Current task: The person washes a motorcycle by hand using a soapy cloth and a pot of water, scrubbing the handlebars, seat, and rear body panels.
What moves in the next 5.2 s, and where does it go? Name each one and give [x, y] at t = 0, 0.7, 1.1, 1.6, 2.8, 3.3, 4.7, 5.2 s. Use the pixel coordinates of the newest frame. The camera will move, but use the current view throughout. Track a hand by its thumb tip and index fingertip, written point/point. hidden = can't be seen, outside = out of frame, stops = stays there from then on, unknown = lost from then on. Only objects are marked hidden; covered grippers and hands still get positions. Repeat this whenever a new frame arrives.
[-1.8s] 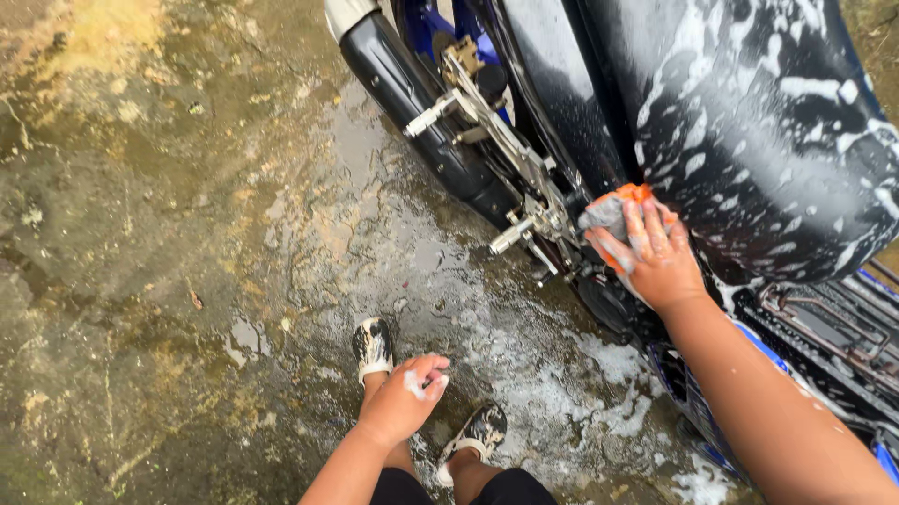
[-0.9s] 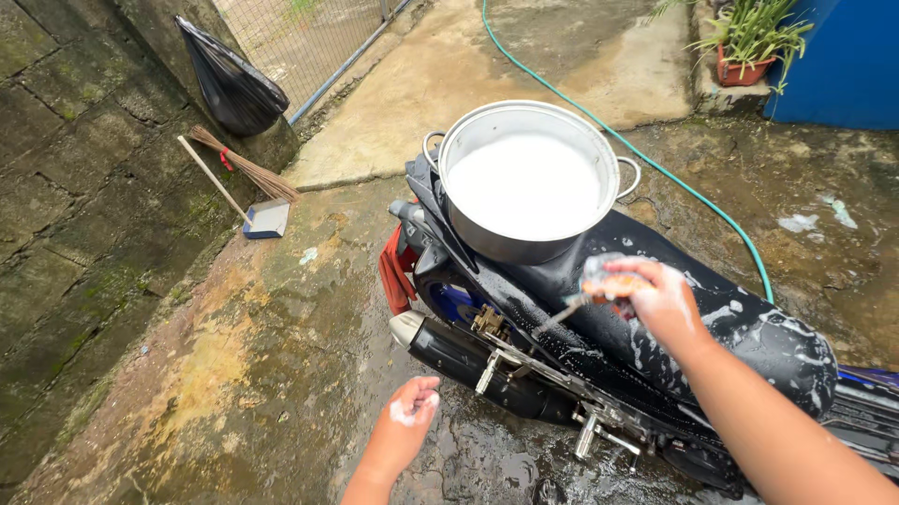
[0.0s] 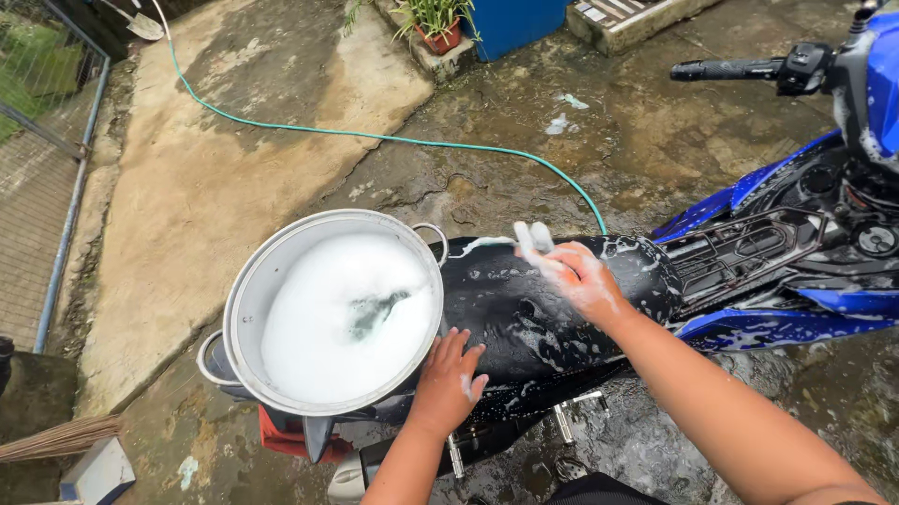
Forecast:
orange soapy cloth: [541, 252] [456, 276] [608, 265] [616, 288] [663, 276] [460, 319] [584, 233] [610, 257]
metal pot with two handles: [334, 313] [334, 313] [334, 313] [334, 313] [334, 313] [334, 313] [449, 236] [496, 256]
left hand: [481, 378]/[479, 347] [472, 373]/[474, 346] [475, 376]/[479, 348] [476, 371]/[480, 345] [477, 374]/[481, 348] [464, 434]/[471, 415] [377, 234]/[347, 226] [422, 257]/[394, 247]
right hand: [543, 271]/[540, 261] [452, 298]/[454, 276] [591, 252]/[599, 260] [586, 307]/[587, 283] [656, 264]/[665, 268] [447, 349]/[436, 322] [567, 191]/[562, 209] [591, 217]/[588, 233]

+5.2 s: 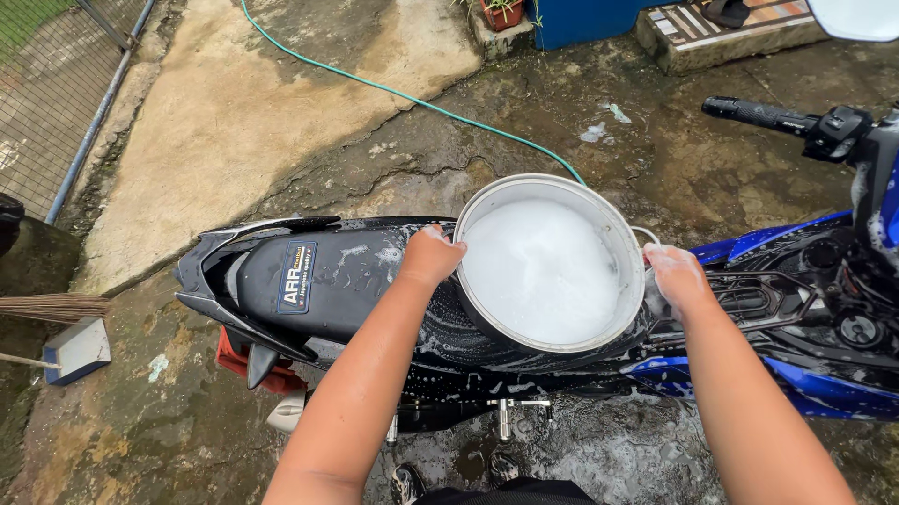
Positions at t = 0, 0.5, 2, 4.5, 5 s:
orange soapy cloth: [656, 292] [557, 265] [299, 256] [613, 485] [649, 471]
metal pot with two handles: [548, 267] [570, 297] stops
left hand: [464, 244]/[435, 227] [447, 238]/[431, 236] [250, 268]/[243, 241] [407, 440]/[421, 383] [404, 441]/[417, 380]
right hand: [648, 247]/[639, 261] [569, 277]/[541, 257] [291, 286]/[297, 254] [598, 474]/[628, 486] [639, 463]/[660, 474]

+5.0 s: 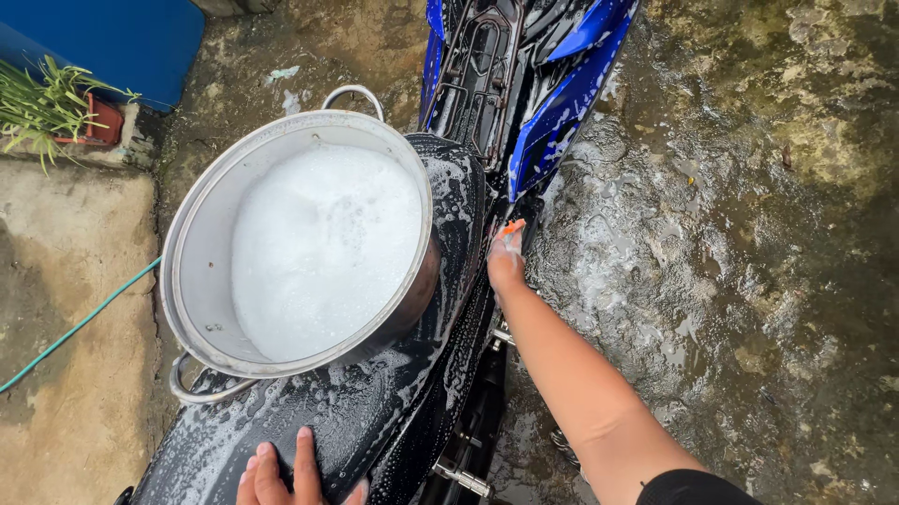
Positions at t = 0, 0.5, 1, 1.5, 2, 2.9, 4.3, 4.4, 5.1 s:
orange soapy cloth: [510, 236] [467, 334] [350, 448] [337, 459] [374, 403] [308, 473] outside outside outside
left hand: [358, 473]/[302, 435] outside/[270, 473] outside outside outside outside outside outside outside
right hand: [498, 241]/[517, 227] [453, 342]/[476, 311] [344, 457]/[376, 419] [328, 481]/[337, 437] [358, 429]/[360, 406] [306, 461]/[299, 446] outside outside outside/[97, 488]

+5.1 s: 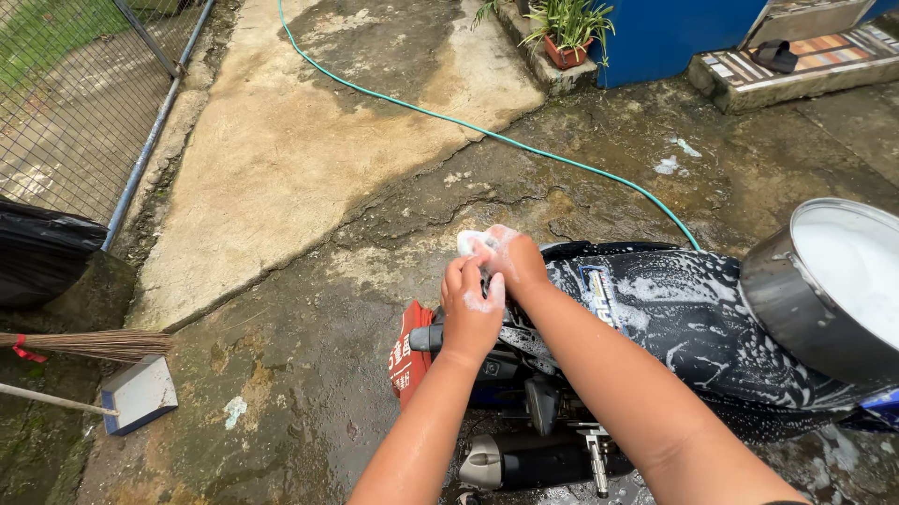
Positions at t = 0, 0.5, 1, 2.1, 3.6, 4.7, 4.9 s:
orange soapy cloth: [478, 244] [594, 247] [536, 310] [554, 261] [763, 464] [614, 450] [713, 463]
left hand: [497, 281]/[485, 261] [515, 293]/[501, 261] [509, 294]/[500, 260] [504, 296]/[497, 263] [572, 399]/[570, 332] [582, 411]/[572, 333] [585, 412]/[571, 334]
right hand: [478, 243]/[491, 243] [589, 258]/[602, 250] [546, 330]/[538, 320] [564, 286]/[566, 273] [739, 473]/[765, 456] [624, 468]/[638, 444] [682, 462]/[704, 450]

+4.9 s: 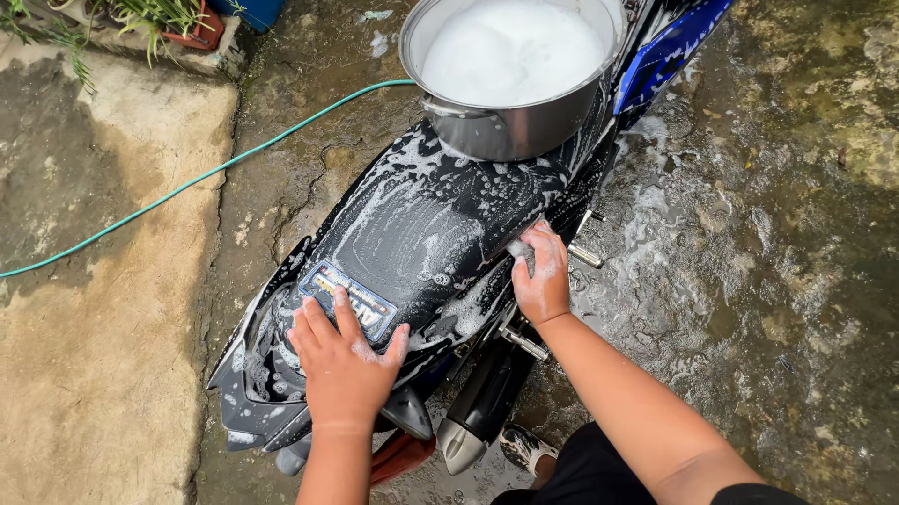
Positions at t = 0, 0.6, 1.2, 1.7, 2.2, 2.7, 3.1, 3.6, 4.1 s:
orange soapy cloth: [524, 248] [450, 321] [565, 247] [600, 218] [613, 204] [613, 150] [502, 299] [501, 315] [443, 344]
left hand: [402, 328]/[332, 291] [402, 332]/[330, 294] [502, 298]/[455, 222] [548, 271]/[514, 209] [541, 284]/[494, 225] [553, 244]/[510, 191] [480, 287]/[461, 246] [388, 357]/[358, 310] [342, 324]/[340, 315]
right hand: [510, 269]/[511, 247] [482, 330]/[474, 313] [567, 255]/[566, 236] [601, 225]/[602, 210] [633, 209]/[628, 199] [605, 165]/[619, 145] [514, 323]/[509, 292] [531, 282]/[518, 271] [439, 366]/[431, 342]

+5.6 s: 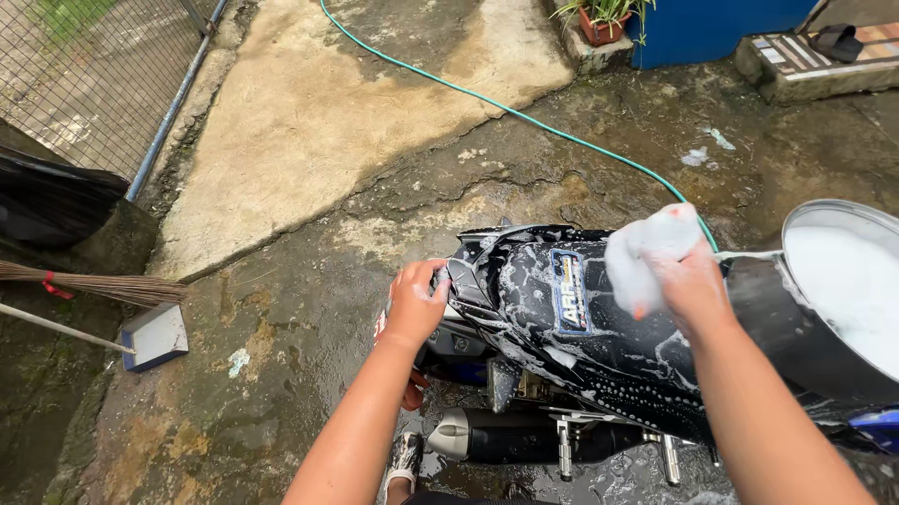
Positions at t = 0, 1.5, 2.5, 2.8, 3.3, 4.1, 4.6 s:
orange soapy cloth: [646, 257] [443, 332] [473, 429] [477, 469] [471, 414] [465, 409] [463, 415]
left hand: [441, 281]/[439, 262] [424, 295]/[441, 285] [434, 336]/[438, 291] stops
right hand: [642, 247]/[653, 225] [439, 348]/[444, 322] [479, 415]/[486, 409] [509, 418]/[472, 431] [472, 414]/[493, 408] [511, 408]/[497, 395] [509, 405]/[490, 394]

